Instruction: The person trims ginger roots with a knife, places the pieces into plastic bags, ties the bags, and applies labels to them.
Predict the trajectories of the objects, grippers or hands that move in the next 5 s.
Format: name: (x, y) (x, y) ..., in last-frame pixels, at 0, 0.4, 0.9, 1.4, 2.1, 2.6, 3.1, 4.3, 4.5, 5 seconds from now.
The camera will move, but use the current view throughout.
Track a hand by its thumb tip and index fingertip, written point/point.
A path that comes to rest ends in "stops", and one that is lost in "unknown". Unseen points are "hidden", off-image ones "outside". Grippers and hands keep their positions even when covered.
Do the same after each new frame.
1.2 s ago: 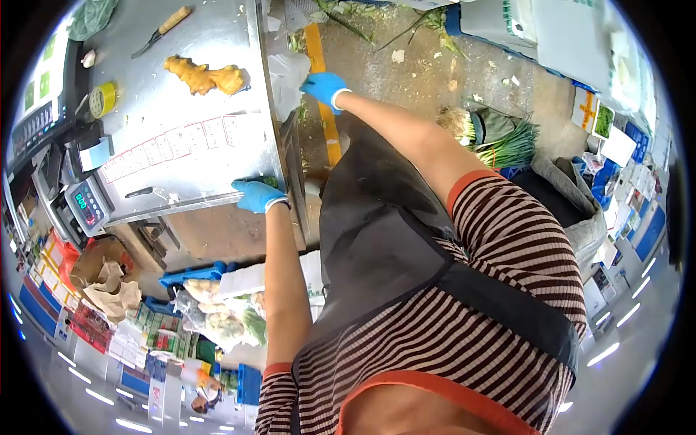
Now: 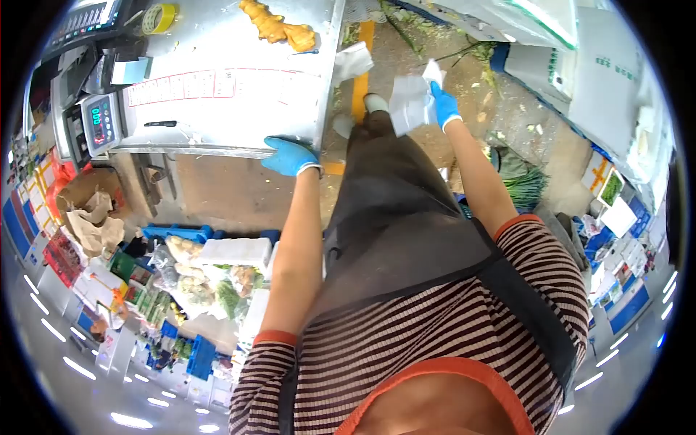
translucent plastic bag: (413, 101) (374, 104) (275, 138) (251, 181) outside outside stops
long knobby ginger root: (277, 28) (277, 28) (277, 28) (277, 28) outside (252, 19) stops
left hand: (267, 138)/(269, 154) (359, 171)/(357, 147) (238, 190)/(244, 199) (210, 209)/(190, 202) (251, 25)/(197, 40) (266, 48)/(238, 65) (256, 32)/(224, 47) unknown
right hand: (430, 84)/(428, 93) (374, 138)/(390, 134) (298, 120)/(276, 126) (200, 124)/(210, 92) outside outside outside outside outside unknown

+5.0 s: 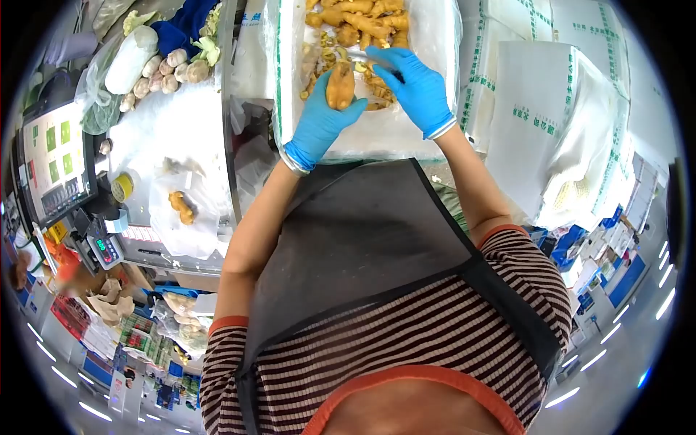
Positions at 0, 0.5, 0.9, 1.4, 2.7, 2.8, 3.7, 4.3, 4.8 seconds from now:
wooden-handled knife: (384, 66) (355, 88) (368, 51) (368, 65) (390, 93) (390, 105) (377, 79) (378, 69) (396, 75)
thick ginger piece: (340, 86) (342, 100) (321, 101) (326, 99) (346, 97) (349, 97) (344, 110) (339, 103) (294, 123)
left hand: (365, 103)/(342, 74) (358, 106)/(347, 100) (343, 117)/(333, 89) (343, 114)/(321, 94) (347, 104)/(344, 84) (351, 106)/(349, 85) (337, 101)/(355, 102) (346, 113)/(338, 97) (306, 133)/(283, 115)
right hand: (376, 70)/(371, 47) (364, 86)/(355, 75) (375, 63)/(376, 58) (378, 80)/(372, 66) (393, 103)/(395, 93) (394, 118)/(396, 103) (379, 99)/(380, 79) (390, 81)/(389, 70) (388, 81)/(390, 71)

